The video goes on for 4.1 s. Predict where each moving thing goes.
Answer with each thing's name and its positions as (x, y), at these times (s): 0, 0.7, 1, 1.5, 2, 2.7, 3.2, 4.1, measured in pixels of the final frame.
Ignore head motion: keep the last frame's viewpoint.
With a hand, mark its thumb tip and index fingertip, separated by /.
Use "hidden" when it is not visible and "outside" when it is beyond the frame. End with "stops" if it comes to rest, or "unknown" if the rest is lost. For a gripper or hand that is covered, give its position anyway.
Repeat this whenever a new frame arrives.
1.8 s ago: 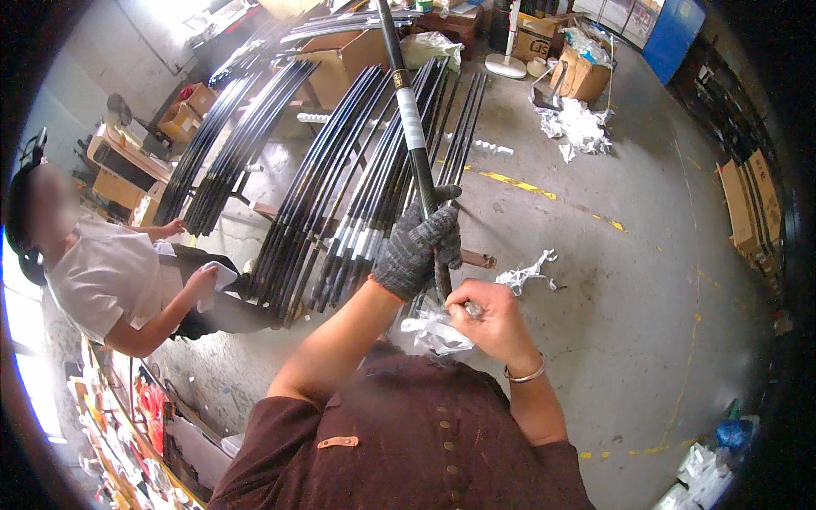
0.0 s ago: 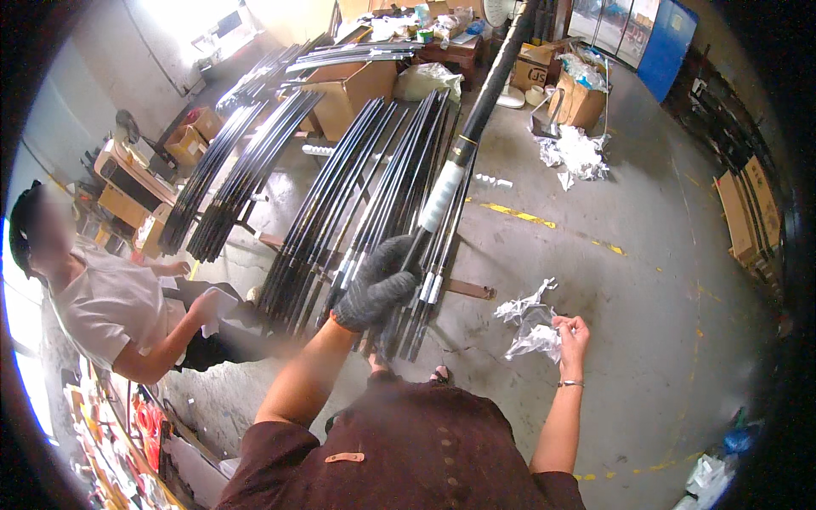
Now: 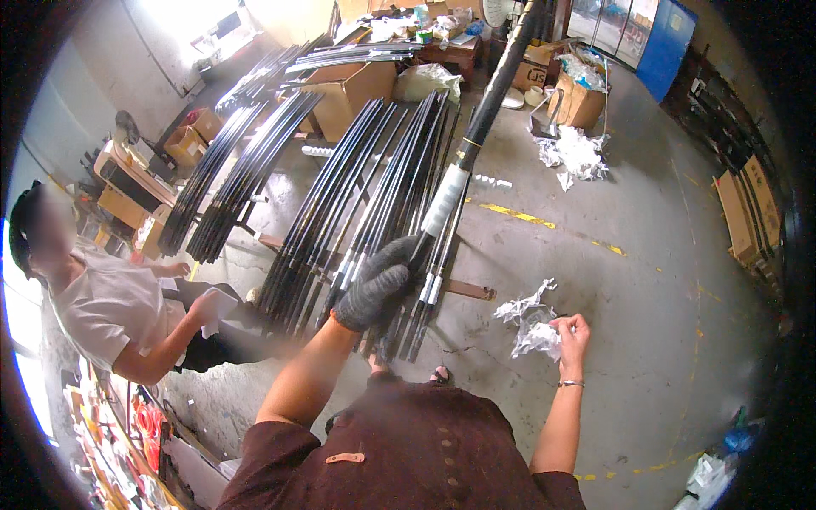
black fishing rod with gold lettering: (477, 130) (545, 175) (514, 160) (511, 169) (500, 163) (472, 175) (416, 185) (331, 229)
bunch of white tape strips: (538, 338) (481, 312) (477, 313) (461, 323) (450, 326) (444, 333) (510, 306) (558, 438)
left hand: (414, 277)/(423, 245) (470, 294)/(473, 255) (454, 293)/(459, 251) (451, 296)/(459, 254) (441, 298)/(449, 258) (423, 329)/(437, 284) (372, 349)/(389, 322) (315, 298)/(308, 284)
right hand: (560, 320)/(565, 327) (487, 278)/(488, 278) (482, 286)/(487, 279) (469, 285)/(470, 280) (454, 277)/(451, 272) (433, 294)/(445, 295) (531, 279)/(541, 283) (567, 419)/(572, 422)

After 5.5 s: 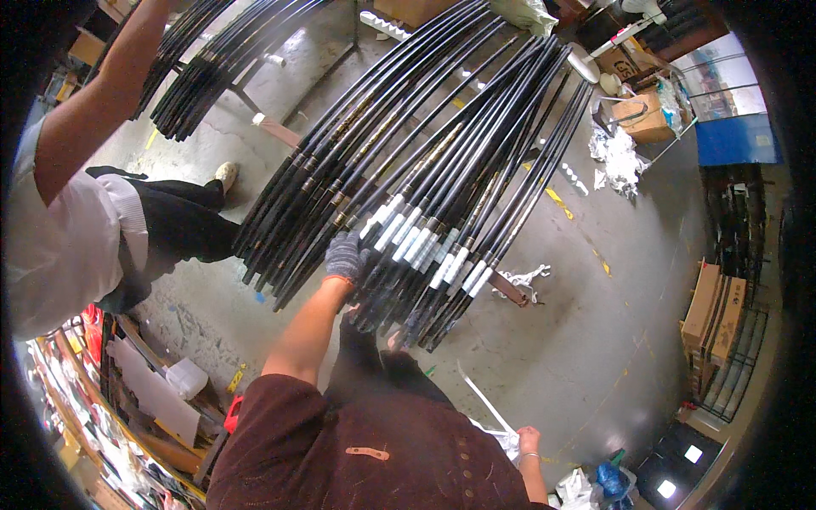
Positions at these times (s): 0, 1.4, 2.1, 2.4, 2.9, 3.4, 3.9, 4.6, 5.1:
black fishing rod with gold lettering: (418, 177) (690, 337) (667, 336) (673, 317) (664, 322) (676, 300) (658, 262) (685, 272) (690, 279)
bunch of white tape strips: (502, 439) (603, 441) (581, 377) (593, 378) (605, 385) (600, 386) (593, 383) (603, 335) (602, 417)
left hand: (366, 252)/(354, 234) (579, 427)/(583, 399) (560, 425)/(589, 360) (572, 404)/(591, 340) (562, 384)/(582, 347) (580, 363)/(591, 340) (573, 329)/(581, 305) (633, 336)/(635, 313) (651, 331)/(649, 310)
right hand: (520, 432)/(516, 432) (588, 381)/(588, 378) (607, 370)/(602, 374) (608, 384)/(606, 382) (623, 398)/(619, 394) (613, 403)/(611, 399) (608, 408)/(605, 399) (614, 345)/(629, 334) (512, 418)/(523, 390)

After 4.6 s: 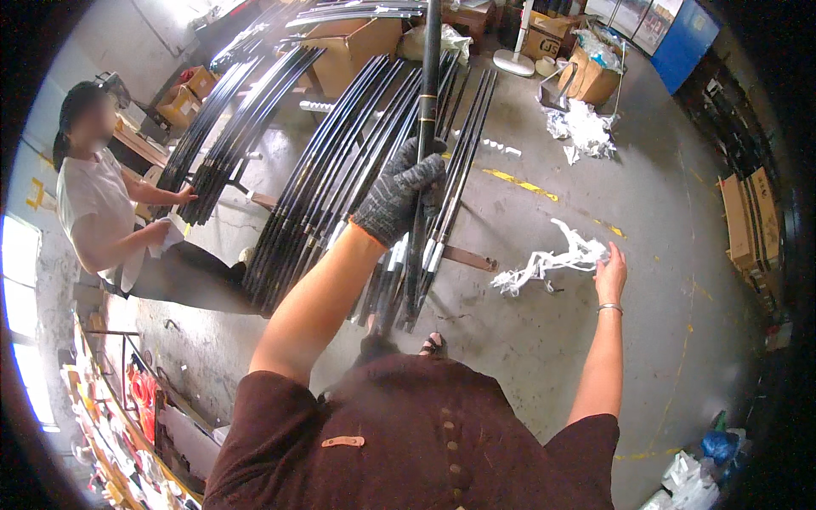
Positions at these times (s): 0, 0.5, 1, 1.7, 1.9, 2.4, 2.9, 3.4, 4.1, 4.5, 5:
black fishing rod with gold lettering: (430, 89) (427, 85) (445, 81) (439, 73) (440, 81) (448, 77) (461, 71) (462, 79) (461, 91) (455, 91) (470, 111)
bunch of white tape strips: (574, 254) (516, 275) stops
clear plastic film strip: hidden hidden hidden hidden hidden hidden hidden (479, 304) (491, 274) (488, 264) (511, 269)
left hand: (442, 164)/(444, 152) (447, 146)/(451, 140) (459, 239)/(468, 213) (470, 240)/(474, 211) (473, 246)/(475, 215) (477, 234)/(481, 212) (486, 237)/(480, 209) (492, 240)/(484, 213) (484, 258)/(482, 228) (468, 285)/(474, 250) (433, 287)/(446, 249)
right hand: (600, 263)/(610, 242) (440, 330)/(442, 298) (451, 314)/(451, 301) (466, 311)/(469, 308) (474, 314)/(477, 315) (479, 320)/(484, 314) (477, 303)/(480, 299) (485, 306)/(495, 303) (498, 277)/(507, 286) (500, 262)/(508, 266) (529, 269)/(535, 268)

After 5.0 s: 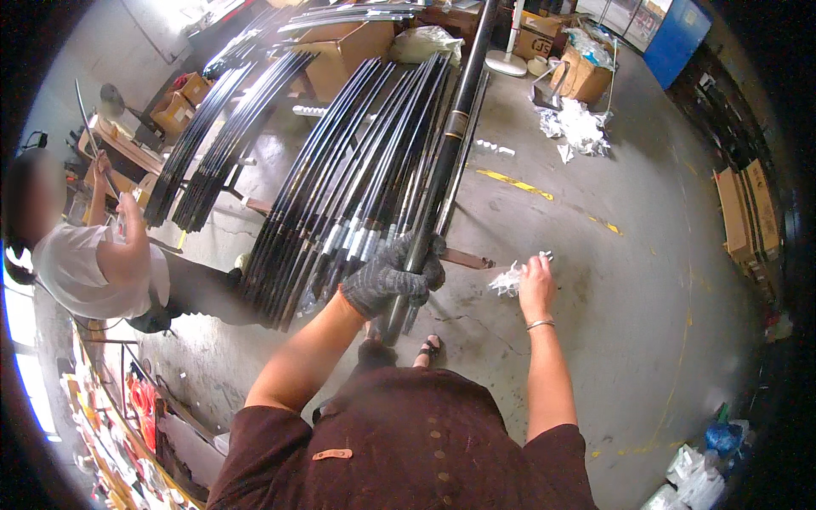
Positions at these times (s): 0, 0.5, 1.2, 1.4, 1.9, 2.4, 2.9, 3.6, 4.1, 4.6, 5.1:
black fishing rod with gold lettering: (462, 110) (346, 137) (302, 200) (299, 207) (299, 216) (308, 212) hidden hidden hidden hidden hidden
black fishing rod with gold lettering: hidden hidden (354, 205) (354, 205) (354, 205) (351, 209) (345, 185) (403, 73) (425, 91) (350, 102) (380, 81)
clear plastic film strip: (507, 268) (550, 334) hidden hidden hidden hidden (519, 363) hidden hidden hidden hidden
white tape strip with clear film: hidden hidden hidden hidden hidden (338, 245) (334, 216) (416, 130) (435, 153) (385, 188) (378, 170)
left hand: (428, 286)/(440, 248) (326, 249)/(323, 226) (281, 286)/(274, 269) (278, 286)/(278, 267) (283, 283)/(281, 275) (329, 285)/(323, 273) (316, 271)/(331, 266) (448, 217)/(444, 197) (451, 252)/(463, 221) (429, 275)/(449, 240) (392, 250)/(404, 211)
right hand: (526, 267)/(532, 266) (564, 362)/(566, 365) (548, 391)/(553, 392) (550, 395)/(556, 397) (540, 389)/(546, 392) (534, 397)/(540, 398) (534, 348)/(539, 343) (417, 287)/(447, 252) (480, 258)/(489, 253) (515, 244)/(518, 244) (543, 266)/(546, 267)

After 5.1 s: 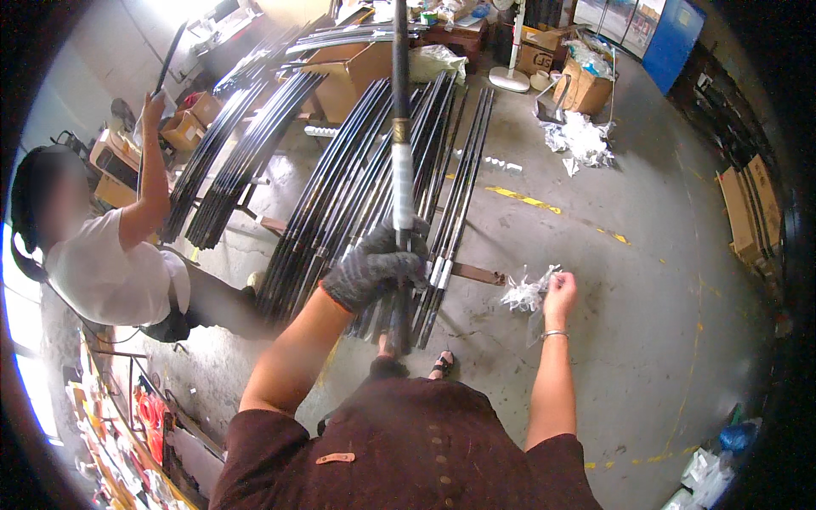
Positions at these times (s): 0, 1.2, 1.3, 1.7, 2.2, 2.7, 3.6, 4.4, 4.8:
black fishing rod with gold lettering: (400, 102) (525, 122) (525, 121) (507, 124) (462, 152) (422, 182) (324, 213) (329, 238) hidden
white tape strip with clear film: (403, 186) (490, 220) (490, 222) (477, 214) (464, 262) (500, 314) (553, 382) (543, 381) (539, 377)
left hand: (417, 261)/(427, 225) (486, 273)/(493, 242) (487, 272)/(494, 239) (477, 274)/(481, 225) (408, 304)/(424, 273) (353, 304)/(388, 275) (308, 273)/(301, 259) (345, 306)/(336, 297) (346, 306)/(336, 297)
right hand: (556, 279)/(559, 280) (498, 258)/(501, 259) (500, 257)/(505, 258) (468, 255)/(488, 256) (496, 249)/(502, 256) (592, 305)/(593, 311) (579, 399)/(584, 402) (576, 393)/(571, 400) (570, 383)/(568, 389)

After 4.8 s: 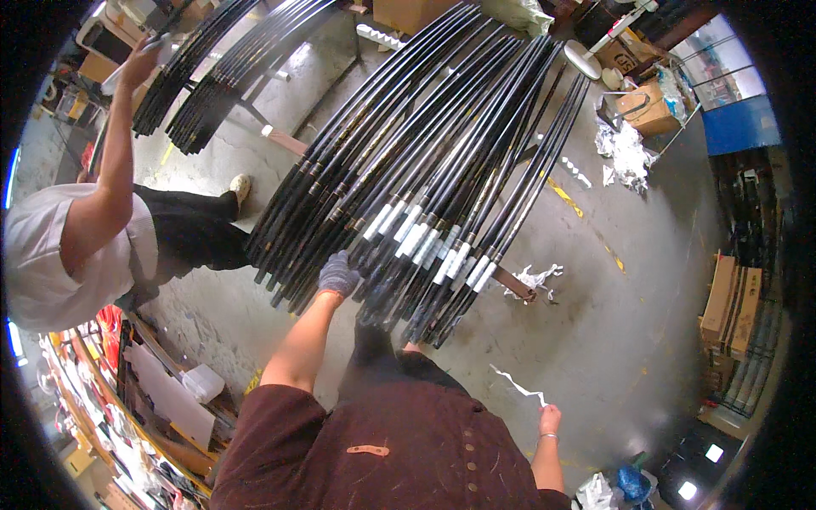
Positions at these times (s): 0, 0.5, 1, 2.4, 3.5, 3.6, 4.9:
black fishing rod with gold lettering: (408, 182) (513, 145) (638, 151) (654, 195) (678, 242) (678, 243) (516, 236)
white tape strip with clear film: (522, 388) (531, 367) (562, 381) hidden hidden hidden hidden
white tape strip: (377, 222) (480, 205) (625, 245) (608, 274) (617, 350) (615, 347) (506, 338)
left hand: (356, 273)/(345, 257) (440, 303)/(448, 279) (582, 344)/(587, 314) (558, 350)/(567, 308) (592, 392)/(607, 348) (587, 391)/(603, 348) (422, 371)/(444, 311)
right hand: (547, 405)/(542, 408) (564, 363)/(564, 366) (551, 378)/(573, 362) (588, 338)/(600, 328) (597, 392)/(597, 396) (589, 389)/(594, 391) (580, 365)/(584, 365)

